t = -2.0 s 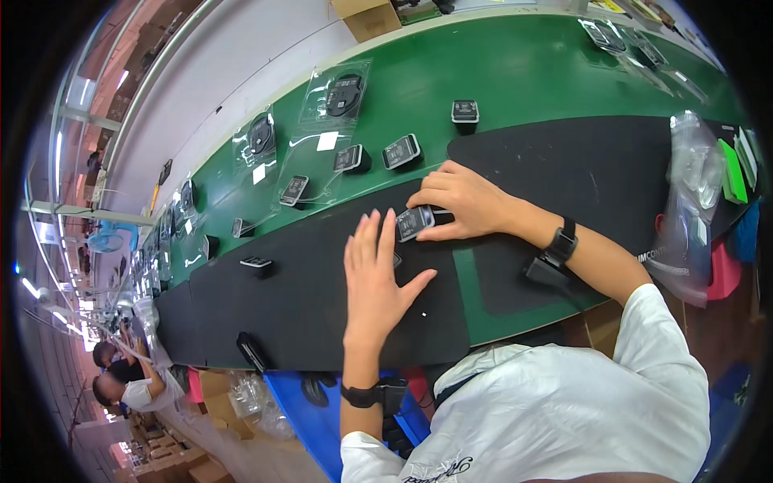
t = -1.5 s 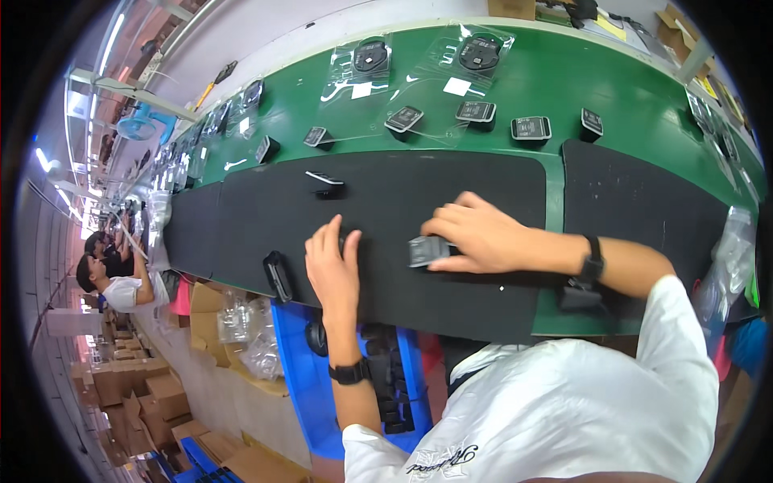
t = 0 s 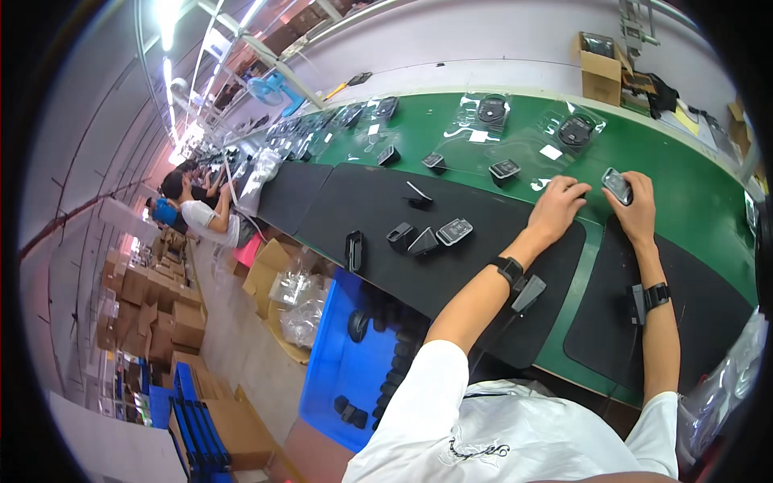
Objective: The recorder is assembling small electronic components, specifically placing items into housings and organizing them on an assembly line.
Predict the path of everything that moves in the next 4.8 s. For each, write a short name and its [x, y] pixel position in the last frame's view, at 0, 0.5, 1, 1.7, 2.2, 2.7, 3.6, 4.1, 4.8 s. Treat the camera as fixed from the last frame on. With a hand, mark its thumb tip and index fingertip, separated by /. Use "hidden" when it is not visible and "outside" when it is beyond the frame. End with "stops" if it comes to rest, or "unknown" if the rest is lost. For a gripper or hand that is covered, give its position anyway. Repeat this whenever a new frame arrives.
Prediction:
black wedge-shaped housing: [514, 217] [450, 258] [431, 245] stops
black wedge-shaped housing: [617, 186] [510, 253] [462, 236] [458, 242] stops
black wedge-shaped housing: hidden hidden [480, 225] [467, 210] stops
black wedge-shaped housing: [504, 170] [504, 170] [504, 170] [504, 170] [522, 175] [485, 152] [531, 164] [515, 171] [524, 176]
clear bag with round black plate: [565, 139] [565, 139] [565, 139] [565, 139] [584, 142] [584, 147] [591, 144] stops
left hand: [583, 205]/[587, 189] [461, 274]/[465, 259] [456, 270]/[456, 255] [531, 191]/[505, 165] [532, 174]/[515, 166] [477, 155]/[503, 160] [517, 157]/[536, 173] [492, 156]/[523, 173] [513, 158]/[548, 185]
right hand: [609, 195]/[622, 181] [511, 271]/[510, 241] [490, 246]/[494, 222] [578, 209]/[584, 209] [597, 157]/[595, 143] [595, 151]/[602, 148] [544, 162]/[542, 148] [532, 163]/[523, 157] [539, 172]/[535, 162]

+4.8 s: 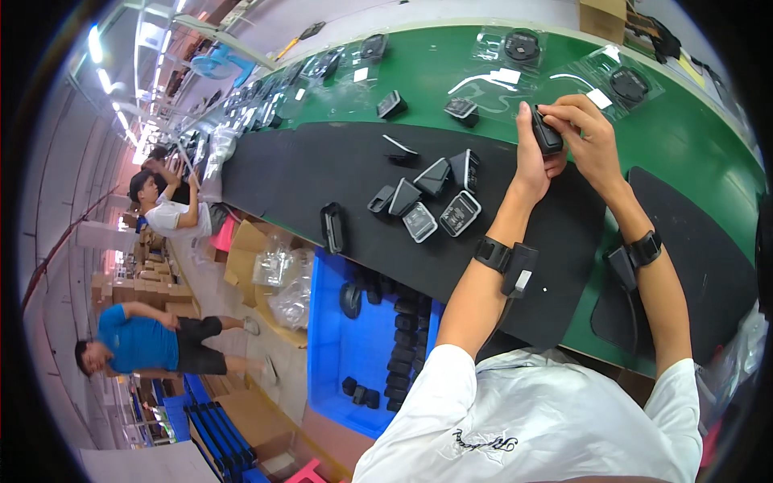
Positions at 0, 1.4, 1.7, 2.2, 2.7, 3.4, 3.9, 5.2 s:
black wedge-shaped housing: [545, 130] [565, 134] [534, 131] [527, 133] [551, 129] [646, 86] [651, 95] [643, 95]
left hand: [516, 104]/[561, 136] [513, 106]/[548, 125] [516, 106]/[554, 137] [511, 108]/[554, 136] [518, 105]/[567, 132] [570, 162]/[566, 139] [584, 169]/[582, 148] [582, 155]/[584, 146]
right hand: [550, 121]/[546, 109] [546, 127]/[541, 116] [552, 130]/[541, 111] [548, 135]/[538, 115] [565, 154]/[551, 108] [642, 77]/[640, 84] [638, 83]/[635, 81] [630, 102]/[638, 88]

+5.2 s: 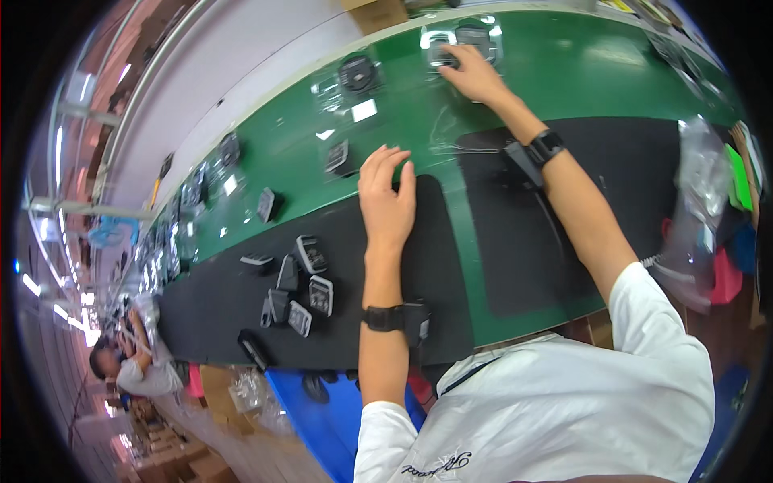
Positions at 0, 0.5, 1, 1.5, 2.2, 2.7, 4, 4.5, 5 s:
black wedge-shaped housing: [443, 56] [466, 42] stops
black wedge-shaped housing: [339, 158] [339, 158] [339, 158] [381, 132] [388, 134] [338, 159] [351, 166] [364, 161] [363, 156]
clear bag with round black plate: [360, 92] [360, 92] [360, 92] [360, 92] [360, 92] [405, 112] [444, 110] stops
left hand: [407, 164]/[405, 154] [343, 182]/[292, 177] [372, 158]/[334, 154] [390, 160]/[341, 143] [409, 169]/[392, 147] [349, 160]/[336, 163] [323, 165]/[334, 143] [338, 160]/[342, 134] [333, 160]/[349, 137]
right hand: [443, 68]/[447, 47] [409, 123]/[403, 88] [403, 163]/[374, 141] [391, 147]/[374, 135] [397, 135]/[375, 130] [416, 176]/[407, 167] [384, 114]/[372, 102] [362, 151]/[352, 143] [365, 157]/[349, 150]

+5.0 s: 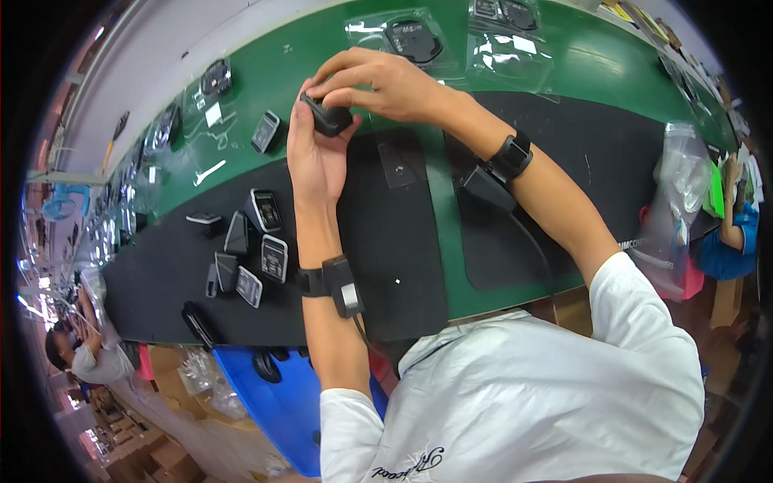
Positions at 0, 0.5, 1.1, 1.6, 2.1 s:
black wedge-shaped housing: [327, 114] [362, 35] [386, 62] [379, 58] [376, 39]
left hand: [299, 105]/[319, 85] [312, 94]/[347, 80] [355, 101]/[370, 92] [344, 115]/[355, 103] [341, 114]/[351, 103]
right hand: [335, 105]/[318, 95] [372, 31]/[368, 18] [389, 63]/[378, 50] [376, 75]/[384, 49] [364, 74]/[367, 54]

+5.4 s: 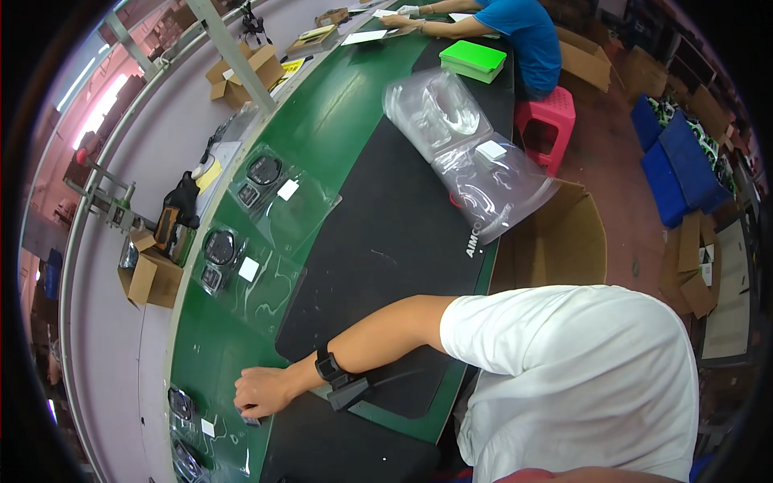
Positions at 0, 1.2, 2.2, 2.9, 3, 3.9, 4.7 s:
black wedge-shaped housing: [251, 417] [250, 406] [242, 394] [257, 384] [253, 387] [256, 370] [251, 364]
right hand: [248, 416]/[254, 411] [237, 407]/[247, 399] [232, 403]/[243, 397] [232, 375]/[244, 372] [227, 375]/[239, 373] [239, 371]/[239, 365] [241, 368]/[240, 361]

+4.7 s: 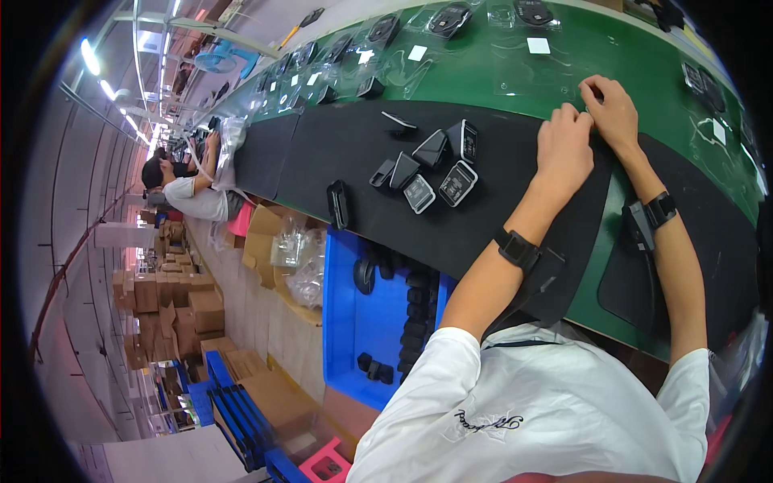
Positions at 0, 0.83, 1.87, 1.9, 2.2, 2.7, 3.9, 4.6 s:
black wedge-shaped housing: [595, 99] [605, 107] [575, 116] [561, 107] [558, 108] [555, 97] [557, 103] [569, 106]
left hand: [580, 142]/[587, 128] [599, 165]/[605, 148] [547, 86]/[555, 82] [538, 83]/[554, 82] [536, 91]/[555, 88] [542, 84]/[565, 86] [569, 100]/[560, 85] [535, 82]/[565, 88]
right hand: [586, 86]/[588, 85] [603, 74]/[602, 73] [578, 72]/[567, 72] [567, 73]/[553, 72] [599, 145]/[574, 131] outside [623, 471]/[641, 457] unknown

